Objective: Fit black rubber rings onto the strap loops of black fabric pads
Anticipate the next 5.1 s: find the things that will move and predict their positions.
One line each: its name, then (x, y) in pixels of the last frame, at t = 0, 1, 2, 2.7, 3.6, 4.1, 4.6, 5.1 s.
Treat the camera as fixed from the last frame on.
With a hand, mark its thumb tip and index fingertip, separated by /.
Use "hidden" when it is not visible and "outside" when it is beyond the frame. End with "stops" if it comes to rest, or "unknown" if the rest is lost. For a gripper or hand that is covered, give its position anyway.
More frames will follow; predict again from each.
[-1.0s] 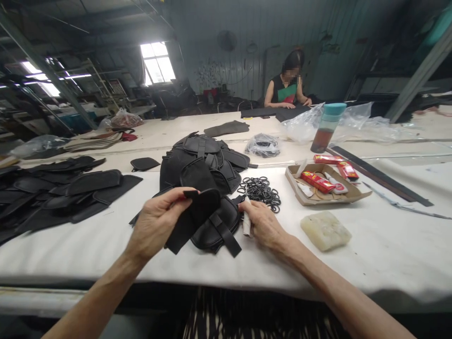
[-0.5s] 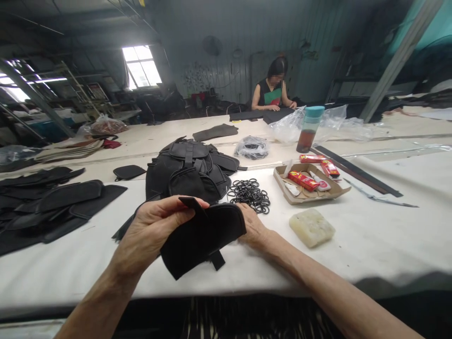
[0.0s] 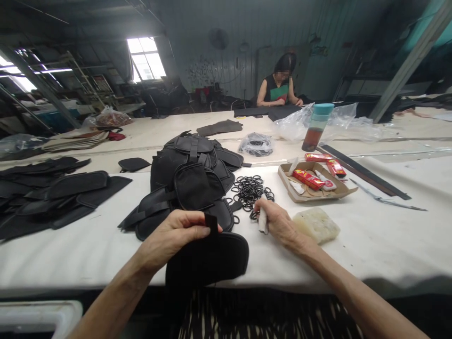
black fabric pad with strap: (208, 259) (227, 262) (238, 279) (240, 275) (247, 263) (228, 235) (231, 239) (233, 248)
white-handled awl: (263, 219) (237, 218) (244, 239) (247, 245) (263, 221) (247, 266) (259, 273) (257, 261)
black rubber ring: hidden hidden (239, 227) hidden (239, 226) (229, 247) (235, 247) (236, 247)
left hand: (214, 228)/(221, 229) (223, 229)/(228, 237) (245, 228)/(250, 238) (241, 230)/(241, 216) (236, 234)/(235, 227) (232, 232)/(239, 243) (238, 238)/(241, 245) (229, 242)/(241, 253)
right hand: (266, 217)/(256, 213) (245, 220)/(233, 214) (247, 227)/(239, 221) (244, 234)/(237, 237) (246, 217)/(253, 215) (239, 252)/(229, 253) (246, 258)/(241, 257) (247, 252)/(251, 247)

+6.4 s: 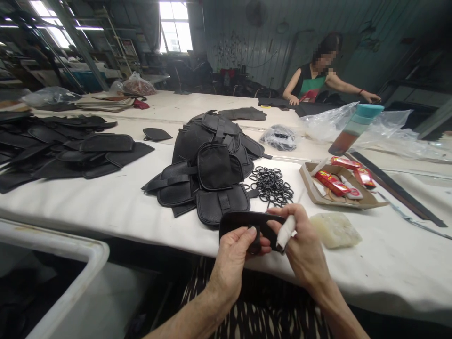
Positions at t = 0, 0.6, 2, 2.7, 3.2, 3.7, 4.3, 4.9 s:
black fabric pad with strap: (252, 231) (250, 229) (243, 219) (237, 219) (241, 220) (249, 223) stops
white-handled awl: (286, 233) (286, 218) (404, 246) (406, 243) (398, 240) (355, 236) (306, 232) (296, 231)
black rubber ring: (254, 247) (251, 244) (246, 233) (245, 234) (247, 235) (249, 238) stops
left hand: (256, 226)/(265, 236) (255, 224)/(260, 233) (252, 217)/(254, 221) (246, 222)/(253, 221) (249, 221)/(254, 223) (251, 221)/(254, 226) stops
right hand: (275, 222)/(280, 217) (269, 213)/(277, 213) (378, 230)/(358, 224) (367, 222)/(375, 243) (364, 222)/(375, 248) unknown

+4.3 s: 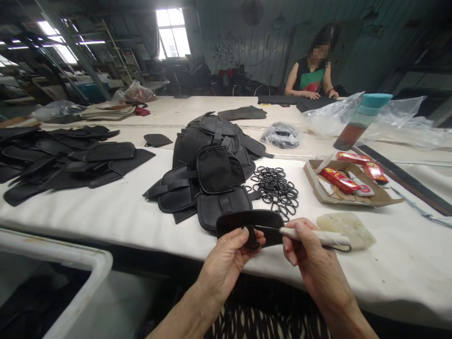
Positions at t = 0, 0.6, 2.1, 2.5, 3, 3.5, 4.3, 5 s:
black fabric pad with strap: (250, 228) (249, 228) (251, 227) (158, 152) (100, 147) stops
black fabric pad with strap: (223, 206) (223, 206) (223, 206) (223, 206) (223, 206) (226, 214) (249, 247) (249, 250)
white-handled awl: (311, 236) (301, 235) (367, 285) (366, 272) (343, 248) (320, 244) (276, 218) (276, 223)
black rubber ring: (251, 245) (252, 245) (243, 245) (157, 159) hidden hidden hidden hidden
left hand: (250, 229)/(257, 231) (251, 230)/(259, 232) (241, 226)/(246, 231) (146, 155)/(161, 149) (227, 232)/(242, 234) (228, 235)/(233, 237) (255, 211)/(248, 222) (254, 215)/(252, 226)
right hand: (296, 220)/(287, 231) (284, 222)/(277, 234) (329, 266)/(323, 262) (325, 253)/(325, 257) (314, 234)/(313, 230) (295, 233)/(293, 225) (277, 215)/(269, 220) (279, 215)/(273, 222)

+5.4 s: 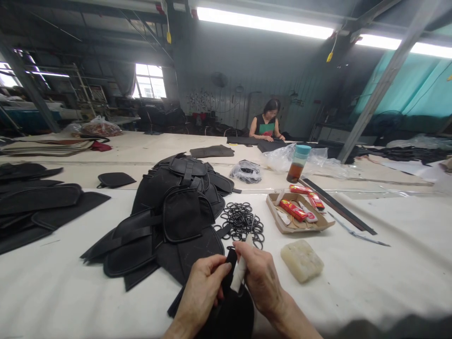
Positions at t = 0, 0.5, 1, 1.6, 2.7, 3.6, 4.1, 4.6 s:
black fabric pad with strap: (230, 311) (226, 315) (224, 311) (224, 309) (221, 310) (223, 323) (223, 321) (222, 329)
black rubber ring: (231, 249) (228, 249) (226, 249) (223, 248) (221, 256) (224, 262) (224, 263) (226, 267)
left hand: (233, 262)/(233, 274) (230, 257)/(232, 270) (228, 261)/(221, 242) (228, 255)/(225, 246) (225, 263)/(224, 248) (226, 267)/(226, 250) (223, 273)/(226, 248) (227, 276)/(230, 250)
right hand: (241, 255)/(232, 251) (235, 261)/(228, 262) (228, 261)/(222, 264) (230, 255)/(224, 261) (231, 259)/(226, 261) (234, 264)/(231, 260) (233, 266)/(234, 258) (236, 268)/(227, 257)

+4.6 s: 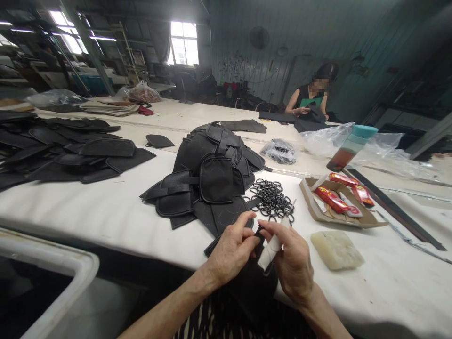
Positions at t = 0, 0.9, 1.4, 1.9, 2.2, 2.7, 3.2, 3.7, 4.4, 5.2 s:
black fabric pad with strap: (253, 278) (254, 275) (253, 273) (253, 276) (253, 274) (254, 271) (257, 270) (242, 241) (245, 246) (239, 251)
white-handled awl: (273, 246) (278, 238) (280, 239) (280, 242) (277, 241) (276, 236) (284, 233) (284, 254) (300, 305) (277, 274)
black rubber ring: (258, 232) (256, 225) (258, 226) (257, 232) (256, 229) (256, 230) (263, 230) (262, 246) (262, 277) hidden
left hand: (258, 239)/(261, 218) (257, 231)/(256, 221) (260, 231)/(259, 228) (260, 234)/(257, 229) (259, 231)/(256, 224) (257, 233)/(258, 225) (256, 234)/(259, 226) (247, 230)/(272, 263) (264, 254)/(269, 272) (258, 256)/(268, 272)
right hand: (267, 235)/(261, 223) (268, 234)/(265, 225) (270, 234)/(267, 228) (267, 235)/(267, 233) (265, 233)/(267, 229) (262, 229)/(267, 226) (270, 226)/(276, 222) (272, 246)/(270, 239) (281, 283)/(280, 275) (262, 260)/(261, 253)

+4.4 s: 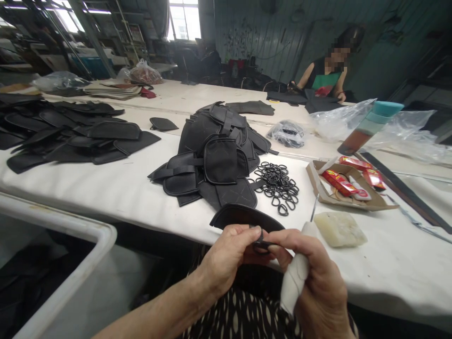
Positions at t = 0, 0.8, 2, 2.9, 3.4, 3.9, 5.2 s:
black fabric pad with strap: (246, 220) (241, 225) (244, 231) (246, 228) (244, 229) (243, 227) (250, 213)
white-handled awl: (297, 270) (276, 245) (284, 235) (278, 219) (270, 219) (264, 221) (275, 199)
black rubber ring: (261, 247) hidden (248, 253) (247, 243) (248, 247) hidden (248, 230)
left hand: (264, 228)/(269, 243) (258, 229)/(268, 244) (253, 233)/(264, 249) (251, 231)/(259, 239) (252, 232)/(262, 234) (248, 224)/(262, 235) (253, 212)/(258, 220)
right hand: (279, 252)/(279, 244) (263, 234)/(261, 227) (267, 224)/(274, 223) (259, 217)/(267, 212) (257, 224)/(261, 215) (258, 222)/(258, 216) (259, 201)/(268, 197)

